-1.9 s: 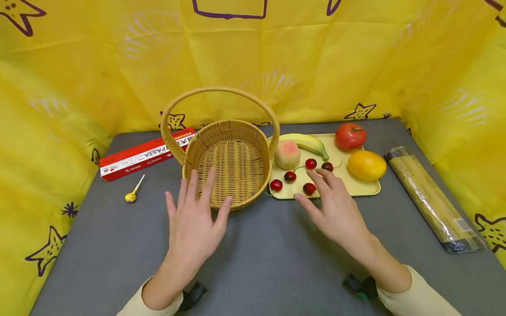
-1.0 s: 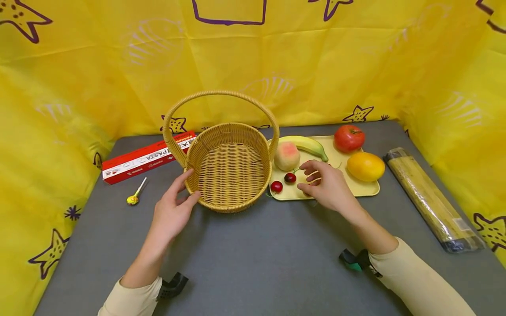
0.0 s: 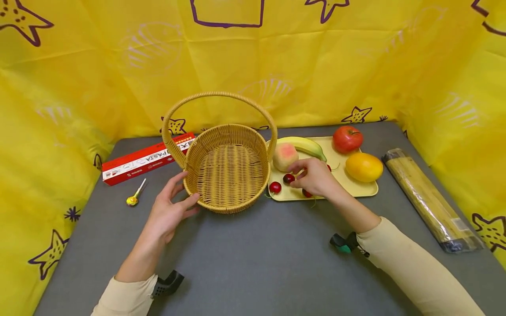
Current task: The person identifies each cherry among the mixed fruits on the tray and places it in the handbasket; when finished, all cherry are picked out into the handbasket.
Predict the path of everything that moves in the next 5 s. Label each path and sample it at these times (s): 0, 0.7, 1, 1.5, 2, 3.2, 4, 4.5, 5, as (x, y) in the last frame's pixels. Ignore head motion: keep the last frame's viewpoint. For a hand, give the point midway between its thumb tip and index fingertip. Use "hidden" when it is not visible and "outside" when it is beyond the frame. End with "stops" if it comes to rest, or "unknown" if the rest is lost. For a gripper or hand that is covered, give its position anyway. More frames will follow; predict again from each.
dark red cherry: (289, 179) (288, 180) (288, 181) (290, 180) (290, 179) (249, 167) (220, 159) (210, 162) (208, 172)
right hand: (287, 180) (286, 182) (285, 183) (287, 183) (288, 180) (246, 171) (218, 161) (208, 165) (206, 175)

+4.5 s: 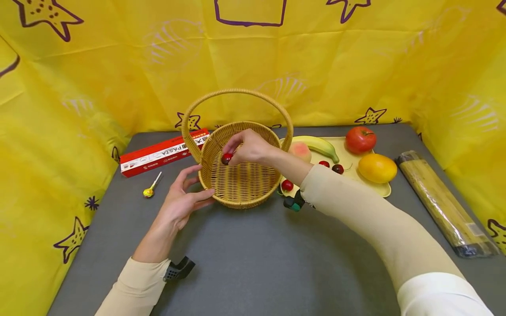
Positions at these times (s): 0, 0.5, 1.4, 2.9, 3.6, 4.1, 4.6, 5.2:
dark red cherry: (226, 159) (223, 168) (224, 171) (226, 176) stops
right hand: (224, 161) (221, 171) (221, 174) (230, 172) (266, 170) (295, 175) (287, 181) (286, 186)

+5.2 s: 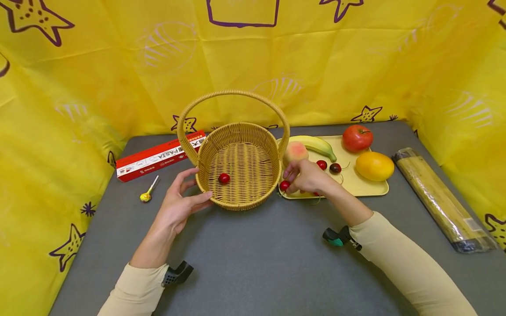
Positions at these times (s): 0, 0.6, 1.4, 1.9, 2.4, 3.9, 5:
red cherry: (285, 186) (286, 186) (288, 180) (291, 176) (292, 174) (265, 169) (239, 164)
right hand: (284, 187) (285, 188) (288, 183) (290, 178) (292, 176) (265, 169) (238, 165)

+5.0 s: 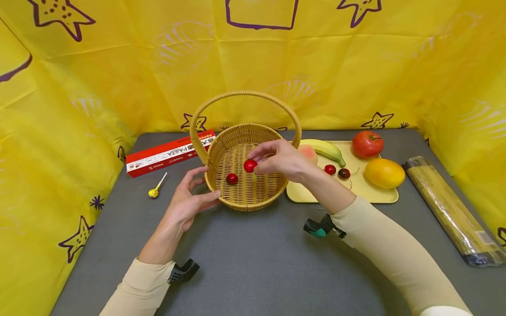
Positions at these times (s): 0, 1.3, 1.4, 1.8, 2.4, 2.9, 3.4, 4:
red cherry: (250, 165) (225, 160) (225, 160) (225, 160) (226, 159) (224, 161) (224, 165) (225, 171)
right hand: (248, 166) (222, 160) (223, 160) (222, 159) (223, 158) (221, 159) (222, 163) (222, 167)

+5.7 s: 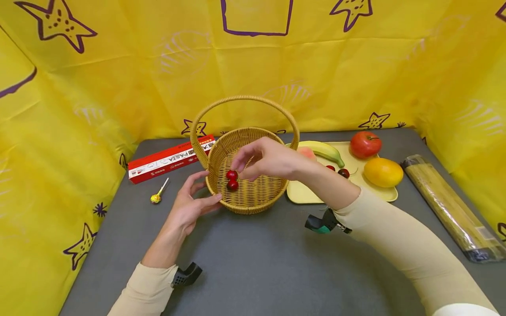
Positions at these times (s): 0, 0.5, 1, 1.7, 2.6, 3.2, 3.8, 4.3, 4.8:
right hand: (233, 174) (259, 176) (291, 173) (322, 175) (329, 186) (327, 190) (326, 194) stops

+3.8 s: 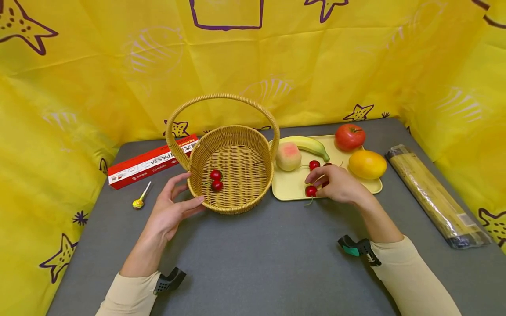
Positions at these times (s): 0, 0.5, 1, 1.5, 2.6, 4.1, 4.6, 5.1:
red cherry: (311, 190) (309, 191) (308, 191) (308, 191) (307, 188) (283, 178) (265, 178) (250, 176)
right hand: (311, 191) (309, 193) (308, 193) (307, 193) (307, 189) (281, 179) (262, 179) (249, 176)

